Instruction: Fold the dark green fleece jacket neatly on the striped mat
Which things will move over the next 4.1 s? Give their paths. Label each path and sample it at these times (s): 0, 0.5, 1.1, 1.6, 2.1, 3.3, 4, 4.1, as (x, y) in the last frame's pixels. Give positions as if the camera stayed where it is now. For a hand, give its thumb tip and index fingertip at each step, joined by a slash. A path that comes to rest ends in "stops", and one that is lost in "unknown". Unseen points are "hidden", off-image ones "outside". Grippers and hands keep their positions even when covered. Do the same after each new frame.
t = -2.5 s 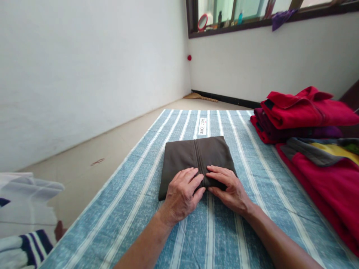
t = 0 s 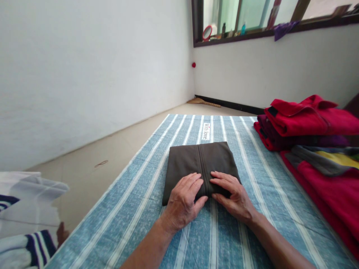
dark green fleece jacket: (201, 168) (201, 168) (201, 167) (200, 159) stops
left hand: (204, 196)/(205, 182) (201, 196)/(205, 181) (197, 192)/(206, 178) (200, 177)/(204, 172) (199, 175)/(203, 171) (201, 166)/(203, 169) stops
right hand: (214, 194)/(210, 182) (215, 194)/(211, 181) (217, 192)/(210, 177) (215, 174)/(210, 170) (213, 171)/(208, 165) stops

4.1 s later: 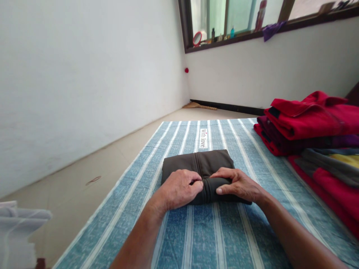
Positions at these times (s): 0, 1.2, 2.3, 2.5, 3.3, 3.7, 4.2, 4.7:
left hand: (200, 184)/(204, 189) (200, 183)/(204, 189) (200, 179)/(200, 192) (209, 198)/(205, 189) stops
right hand: (216, 193)/(210, 184) (216, 193)/(210, 185) (216, 194)/(211, 185) (216, 194)/(210, 184) (217, 193)/(211, 185) (216, 192)/(212, 185) (217, 192)/(212, 186) (221, 186)/(219, 184)

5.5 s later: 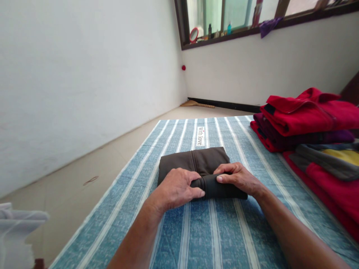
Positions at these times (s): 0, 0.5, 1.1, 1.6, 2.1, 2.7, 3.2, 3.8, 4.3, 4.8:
dark green fleece jacket: (197, 172) (197, 172) (197, 172) (197, 172) (197, 172) (197, 174) (196, 184) stops
left hand: (203, 194)/(200, 193) (203, 194)/(200, 192) (203, 193)/(201, 191) (202, 193)/(200, 191) (203, 193)/(201, 190) (203, 198)/(199, 194) (196, 219)/(203, 195) (204, 223)/(196, 198) (205, 220)/(197, 200) (206, 188)/(201, 173)
right hand: (217, 180)/(216, 181) (217, 180)/(215, 180) (217, 180)/(215, 180) (217, 180)/(215, 180) (216, 179)/(216, 180) (216, 183)/(215, 183) (233, 210)/(214, 197) stops

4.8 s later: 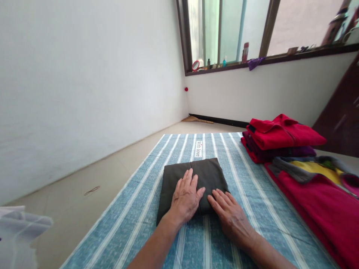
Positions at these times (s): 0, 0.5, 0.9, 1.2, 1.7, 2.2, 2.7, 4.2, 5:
dark green fleece jacket: (194, 187) (194, 187) (194, 188) (195, 188) (195, 187) (196, 189) (196, 189) (189, 208) (192, 211)
right hand: (222, 209)/(208, 198) (224, 208)/(213, 193) (225, 214)/(212, 193) (218, 211)/(213, 194) (225, 193)/(226, 181) (217, 172)/(221, 176) (211, 173)/(211, 176) (144, 221)/(145, 218) (215, 176)/(217, 182)

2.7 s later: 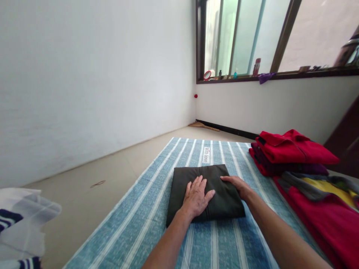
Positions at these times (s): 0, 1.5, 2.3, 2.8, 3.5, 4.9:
dark green fleece jacket: (204, 193) (199, 210) (200, 214) (202, 213) (214, 213) (214, 216)
left hand: (213, 191)/(206, 181) (166, 207)/(177, 201) (172, 209)/(171, 203) (171, 202)/(171, 195) (183, 200)/(177, 196) (177, 189)/(173, 183)
right hand: (221, 178)/(219, 182) (157, 216)/(157, 213) (224, 182)/(226, 188) (220, 185)/(221, 188) (234, 187)/(232, 188) (236, 185)/(232, 184)

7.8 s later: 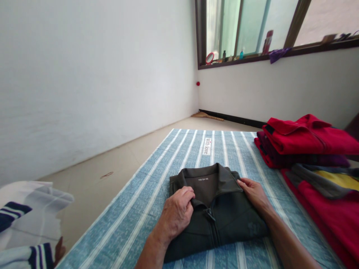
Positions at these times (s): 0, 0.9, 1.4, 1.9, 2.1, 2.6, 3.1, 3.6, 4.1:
left hand: (187, 201)/(196, 200) (187, 201)/(197, 196) (187, 202)/(196, 195) (183, 200)/(194, 192) (181, 199)/(193, 190) (181, 195)/(192, 185) (185, 192)/(193, 190) (183, 194)/(191, 192) (184, 190)/(190, 194)
right hand: (236, 180)/(232, 182) (238, 179)/(237, 181) (234, 180)/(230, 176) (197, 214)/(190, 208) (197, 214)/(191, 212) (195, 215)/(191, 215) (190, 220)/(188, 217) (188, 222)/(189, 220) (188, 221)/(189, 221)

